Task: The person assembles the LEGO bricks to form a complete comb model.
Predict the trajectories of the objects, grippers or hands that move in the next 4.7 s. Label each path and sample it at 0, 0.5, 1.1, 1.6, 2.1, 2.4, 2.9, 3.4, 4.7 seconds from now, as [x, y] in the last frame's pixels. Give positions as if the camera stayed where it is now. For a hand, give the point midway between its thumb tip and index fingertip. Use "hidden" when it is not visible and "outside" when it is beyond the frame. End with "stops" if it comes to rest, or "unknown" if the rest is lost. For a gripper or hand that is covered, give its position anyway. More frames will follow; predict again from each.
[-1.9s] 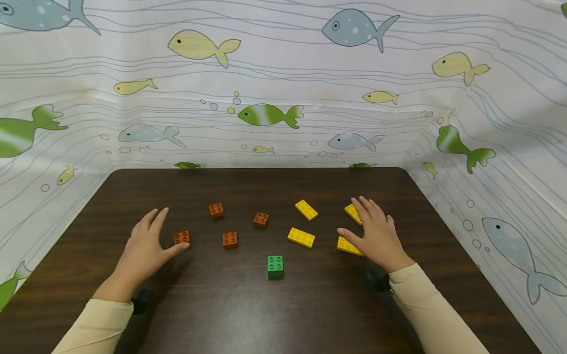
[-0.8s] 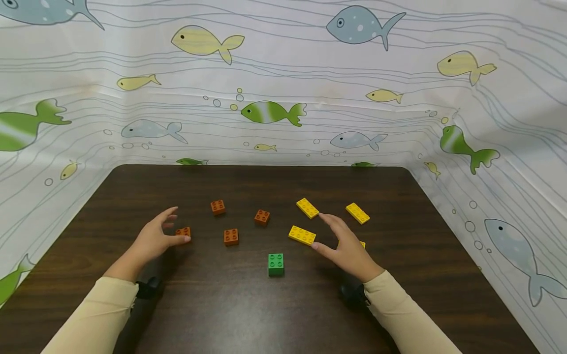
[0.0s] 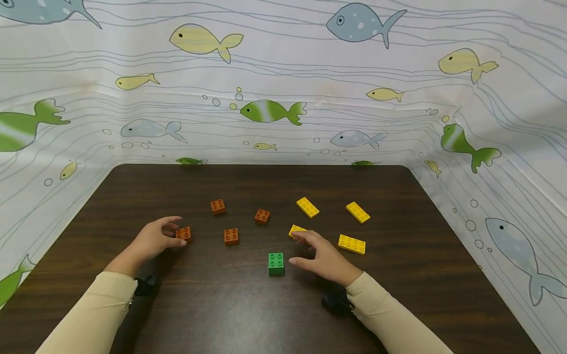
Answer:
brown square LEGO brick: [183, 234] [183, 234] [184, 234] [184, 232] [191, 225] [201, 226] [221, 229] [242, 234] [270, 251]
left hand: [176, 233] [179, 236] [178, 236] [179, 236] [188, 228] [197, 228] [217, 230] [238, 236] [269, 255]
right hand: [286, 248] [277, 260] stops

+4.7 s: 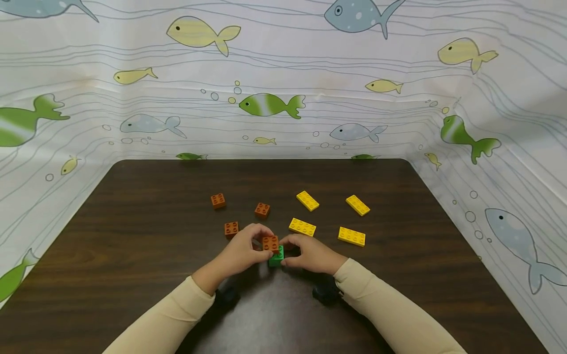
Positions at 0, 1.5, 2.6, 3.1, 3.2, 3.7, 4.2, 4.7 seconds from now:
right hand: [274, 257] [275, 255] [275, 251] [275, 252] [275, 252] [285, 243] [313, 230] [336, 223]

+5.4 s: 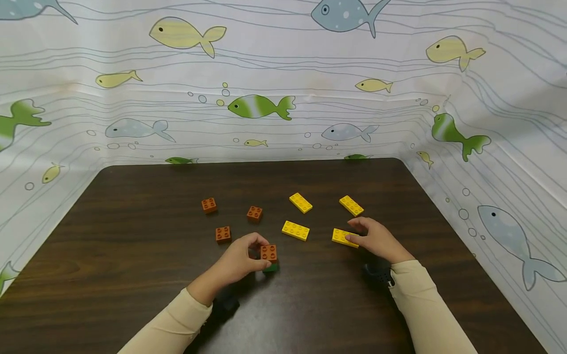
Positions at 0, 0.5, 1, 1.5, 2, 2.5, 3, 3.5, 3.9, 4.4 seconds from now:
yellow rectangular LEGO plate: [346, 238] [345, 237] [345, 238] [337, 232] [317, 237] [299, 243] [287, 248] [279, 248] [275, 249] [274, 249]
right hand: [344, 231] [345, 236] [344, 240] [337, 236] [315, 242] [299, 247] [285, 253] [278, 252] [274, 253] [273, 254]

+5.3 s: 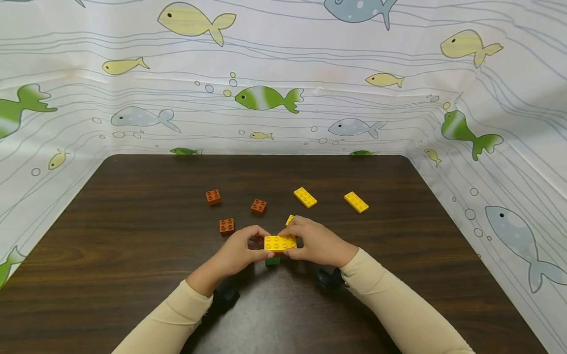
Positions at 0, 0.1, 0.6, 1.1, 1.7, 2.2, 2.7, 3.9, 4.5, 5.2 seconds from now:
brown square LEGO brick: [227, 226] [227, 226] [227, 226] [227, 226] [227, 226] [227, 226] [227, 226] [227, 227] [225, 224] [229, 213]
left hand: [268, 249] [268, 249] [267, 251] [267, 251] [242, 232] [219, 219] [219, 223] [220, 231] [219, 228] [224, 216]

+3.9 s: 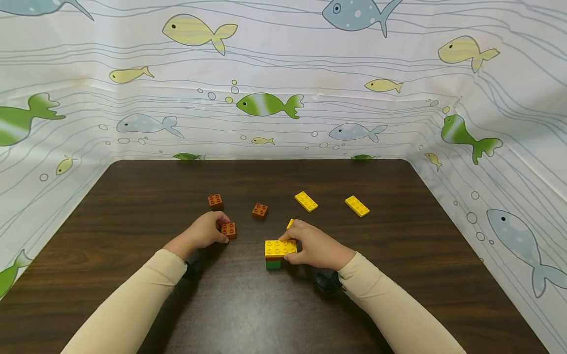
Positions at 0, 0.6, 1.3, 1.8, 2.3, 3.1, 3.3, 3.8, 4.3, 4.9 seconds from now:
brown square LEGO brick: [229, 230] [227, 228] [231, 217] [246, 222] [260, 233] [271, 242] stops
left hand: [222, 235] [221, 231] [226, 220] [242, 227] [256, 237] [267, 247] stops

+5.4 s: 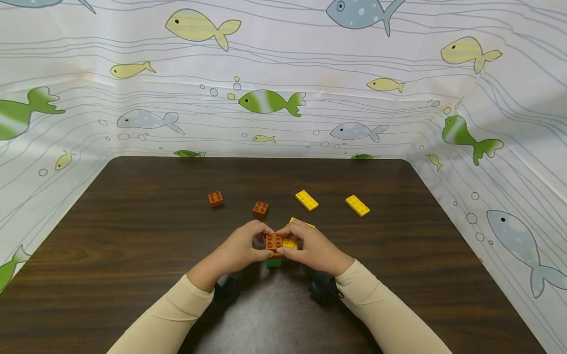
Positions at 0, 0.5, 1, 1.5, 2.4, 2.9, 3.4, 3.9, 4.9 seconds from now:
right hand: [271, 246] [271, 246] [277, 237] [291, 218] [295, 225] [296, 230] [297, 231] [297, 225] [290, 232]

